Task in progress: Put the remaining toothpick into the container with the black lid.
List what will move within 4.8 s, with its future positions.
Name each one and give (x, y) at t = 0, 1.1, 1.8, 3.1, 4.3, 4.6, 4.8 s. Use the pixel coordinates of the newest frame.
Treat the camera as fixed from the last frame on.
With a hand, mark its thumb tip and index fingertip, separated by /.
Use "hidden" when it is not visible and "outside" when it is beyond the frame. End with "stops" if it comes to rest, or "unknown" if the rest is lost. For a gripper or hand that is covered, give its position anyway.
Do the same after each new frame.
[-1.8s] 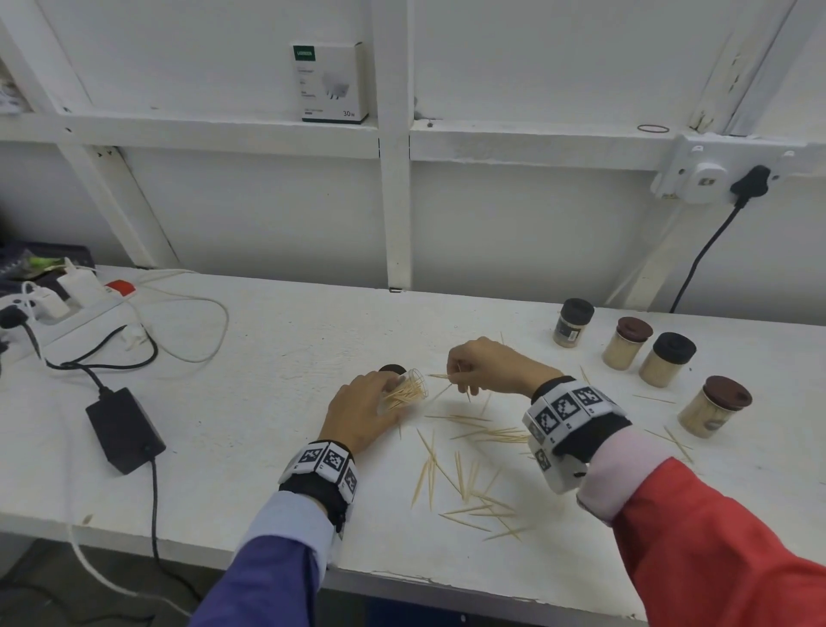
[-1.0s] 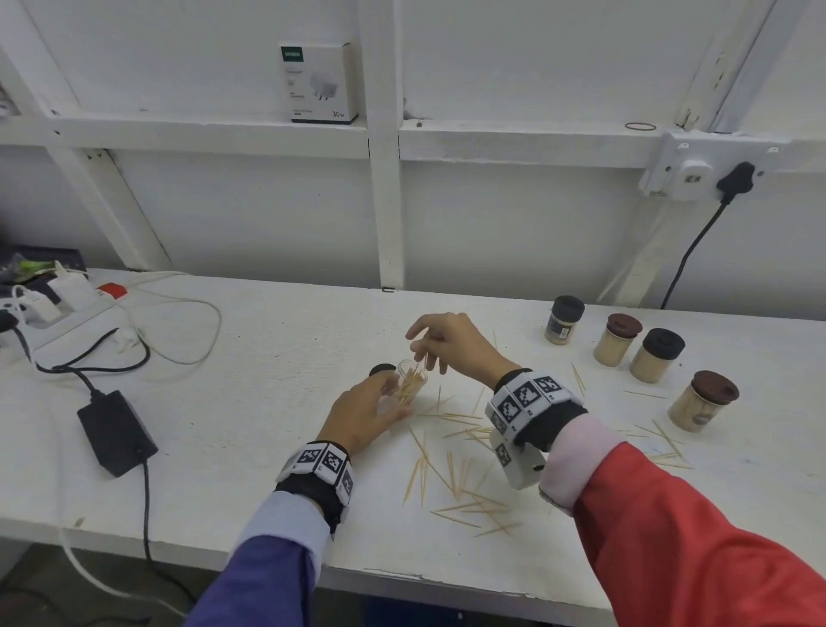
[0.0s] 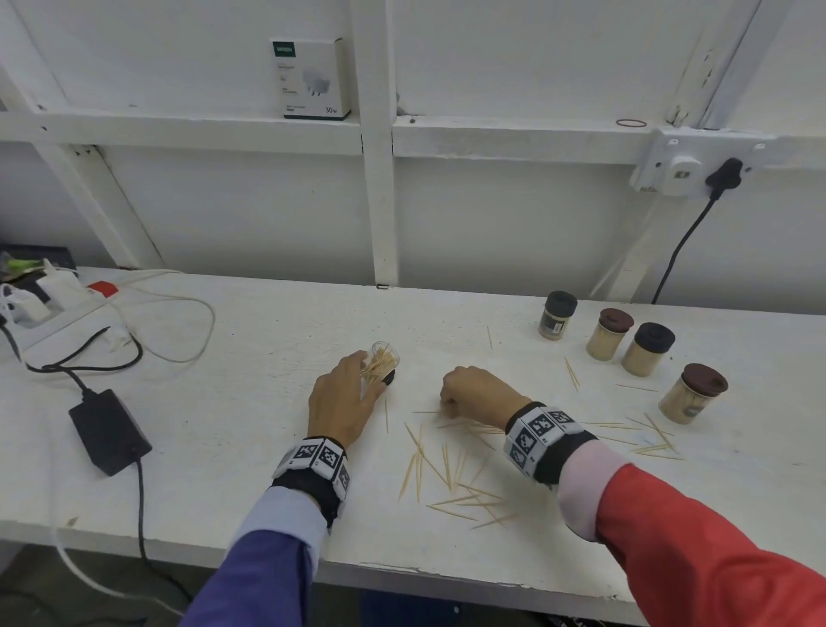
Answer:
clear toothpick container: (378, 365) (397, 386) (365, 354) (372, 360) (379, 366) stops
wooden toothpick: (436, 411) (408, 372) hidden hidden hidden hidden hidden
small bunch of toothpicks: hidden hidden hidden (425, 372) (446, 406) stops
left hand: (381, 381)/(359, 354) (403, 401)/(392, 377) (373, 371)/(348, 347) (377, 377)/(357, 351) (384, 383)/(365, 356) stops
right hand: (461, 404)/(461, 413) (417, 364)/(416, 365) (409, 416)/(384, 414) (438, 372)/(436, 375) (463, 398)/(457, 402) stops

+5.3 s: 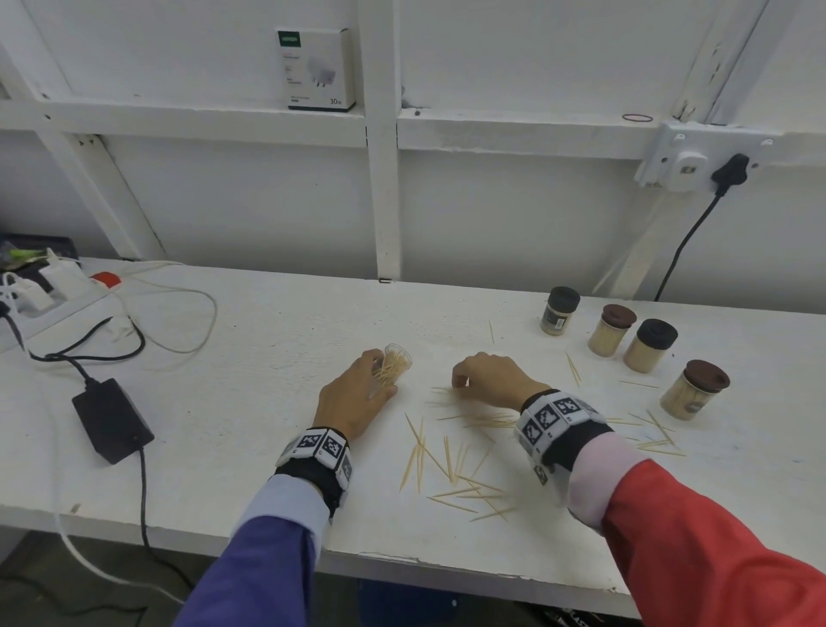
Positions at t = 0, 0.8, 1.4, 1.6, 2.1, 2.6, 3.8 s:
clear toothpick container: (391, 366) (399, 377) (408, 389) (404, 382) (407, 389) (431, 396) (428, 371)
small bunch of toothpicks: (447, 389) (413, 371) hidden hidden hidden hidden hidden
left hand: (394, 384)/(381, 357) (406, 391)/(399, 351) (407, 405)/(411, 365) (404, 399)/(401, 365) (407, 406)/(406, 372) (430, 410)/(432, 377) (435, 389)/(418, 357)
right hand: (464, 385)/(461, 390) (409, 381)/(407, 356) (427, 401)/(421, 368) (458, 415)/(452, 381) (497, 425)/(489, 427) (494, 416)/(494, 421) (464, 352)/(453, 346)

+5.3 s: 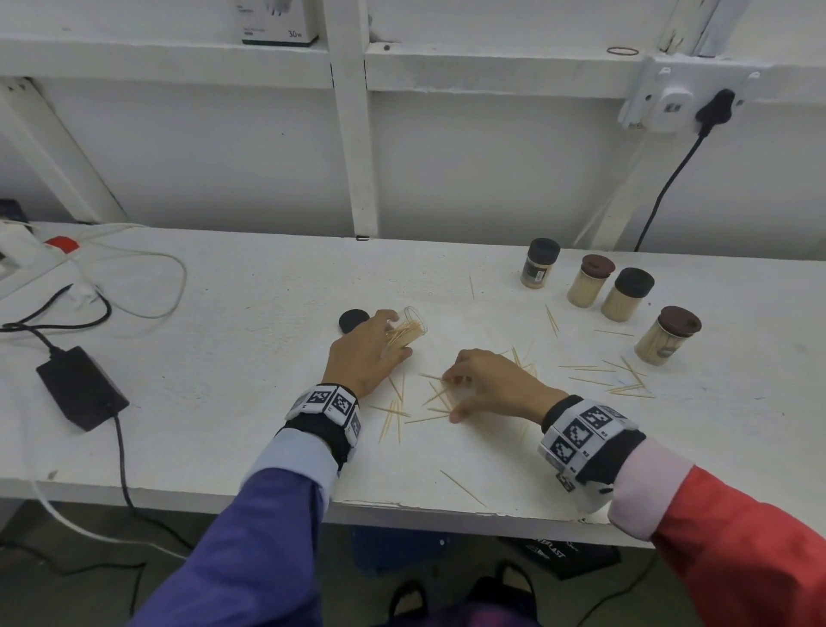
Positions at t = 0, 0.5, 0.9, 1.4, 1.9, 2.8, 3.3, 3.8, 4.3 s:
clear toothpick container: (404, 331) (404, 333) (405, 336) (406, 339) (412, 340) (390, 316) (383, 315) (386, 317) (389, 319)
small bunch of toothpicks: (443, 392) (443, 388) (438, 386) (443, 353) (421, 330) hidden hidden hidden hidden
small bunch of toothpicks: (392, 415) (392, 415) (392, 415) (392, 415) (392, 415) (392, 415) (392, 407) (403, 391) (415, 396)
left hand: (409, 348)/(395, 318) (411, 350)/(396, 320) (410, 351)/(397, 322) (412, 353)/(399, 322) (421, 358)/(408, 324) (395, 329)/(376, 303) (389, 328)/(368, 302) (390, 330)/(372, 305) (394, 333)/(375, 307)
right hand: (449, 417)/(442, 378) (460, 403)/(470, 391) (468, 379)/(469, 386) (458, 353)/(460, 357) (437, 318)/(434, 324) (439, 303)/(424, 297) (380, 415)/(409, 377) (434, 379)/(424, 381) (434, 390)/(430, 393)

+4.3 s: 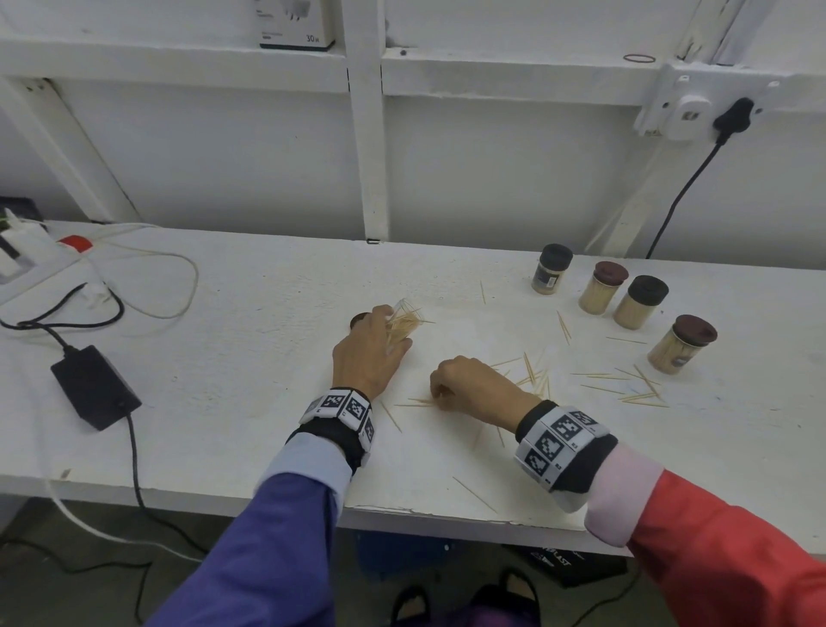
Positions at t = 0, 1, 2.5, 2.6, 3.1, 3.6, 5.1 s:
clear toothpick container: (401, 323) (423, 341) (419, 342) (432, 332) (425, 352) (426, 356) (428, 340)
small bunch of toothpicks: (426, 401) (472, 303) (426, 332) hidden hidden hidden hidden
small bunch of toothpicks: hidden (497, 389) (497, 389) (497, 389) (497, 389) (493, 389) (444, 313)
left hand: (407, 337)/(387, 311) (434, 361)/(418, 333) (427, 357)/(418, 315) (426, 360)/(415, 305) (429, 364)/(429, 328) (428, 370)/(427, 338) (439, 361)/(425, 333)
right hand: (446, 395)/(441, 398) (473, 292)/(468, 298) (428, 349)/(428, 319) (436, 347)/(439, 317) (444, 364)/(439, 326) (516, 403)/(495, 381) (441, 314)/(442, 308)

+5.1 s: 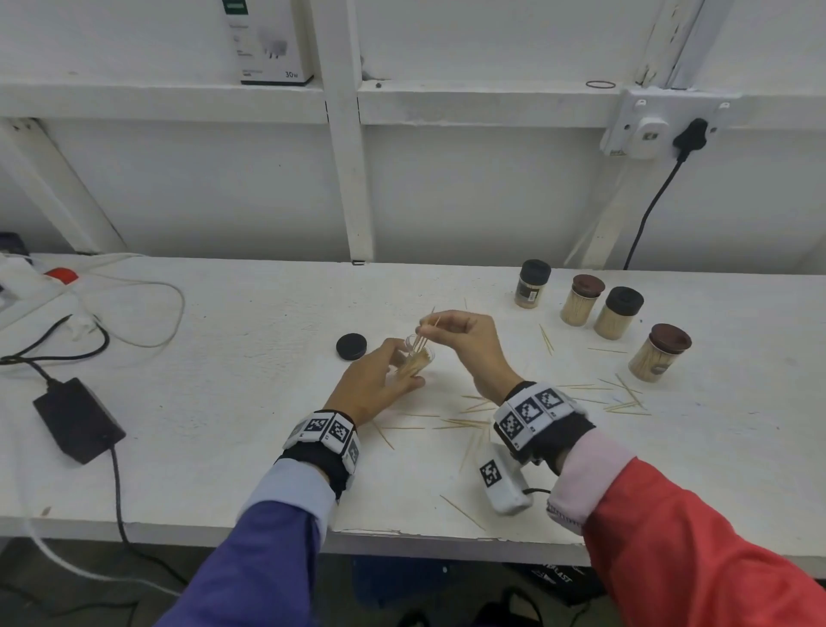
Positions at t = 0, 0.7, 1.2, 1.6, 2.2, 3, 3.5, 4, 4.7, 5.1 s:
clear toothpick container: (412, 358) (406, 355) (407, 356) (410, 359) (412, 362) (401, 346) (392, 345) (394, 346) (402, 354) (404, 354)
small bunch of toothpicks: (462, 423) (458, 421) (458, 410) (463, 405) (447, 330) hidden hidden hidden hidden hidden
pair of toothpicks: (410, 423) (410, 423) (410, 423) (410, 423) (410, 423) (410, 423) (406, 427) (410, 432) (436, 312) (406, 337)
left hand: (423, 379)/(409, 352) (415, 374)/(399, 346) (414, 376)/(400, 348) (416, 378)/(401, 351) (422, 383)/(407, 355) (410, 363)/(391, 336) (402, 358)/(382, 333) (402, 360)/(383, 334) (411, 371)/(394, 346) (415, 369)/(399, 344)
right hand: (423, 332)/(423, 327) (463, 431)/(462, 402) (478, 403)/(477, 408) (476, 396)/(471, 403) (445, 321)/(444, 313) (437, 340)/(429, 334) (424, 412)/(421, 420) (426, 419)/(426, 419) (438, 313)/(436, 278) (416, 326)/(409, 327)

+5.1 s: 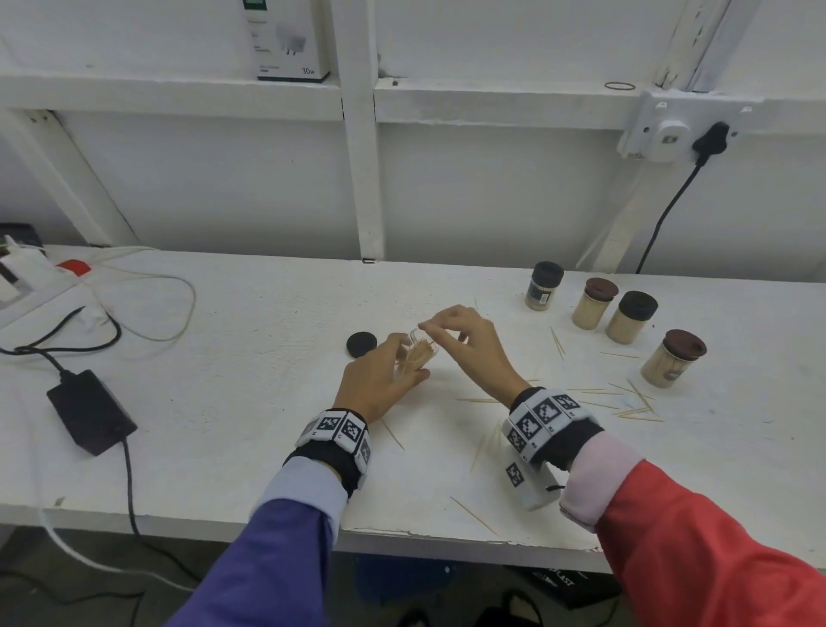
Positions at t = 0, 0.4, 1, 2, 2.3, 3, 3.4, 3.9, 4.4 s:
clear toothpick container: (416, 354) (418, 356) (418, 358) (410, 346) (399, 344) (433, 364) (449, 360) (462, 371) (459, 374)
wooden toothpick: (392, 434) (392, 434) (392, 434) (392, 434) (389, 430) (463, 346) hidden hidden hidden
small bunch of toothpicks: hidden hidden hidden hidden (537, 415) (537, 415) (537, 415) (537, 424) (532, 439)
left hand: (427, 370)/(410, 344) (426, 374)/(411, 345) (426, 377)/(410, 349) (416, 362)/(397, 336) (407, 360)/(388, 333) (438, 381)/(428, 350) (454, 377)/(442, 347) (466, 388)/(455, 357) (465, 391)/(453, 359)
right hand: (430, 326)/(422, 327) (491, 398)/(484, 400) (493, 400)/(485, 401) (443, 336)/(437, 342) (395, 440)/(402, 430) (475, 338)/(472, 341) (514, 360)/(499, 352) (550, 430)/(522, 411) (537, 434)/(530, 428)

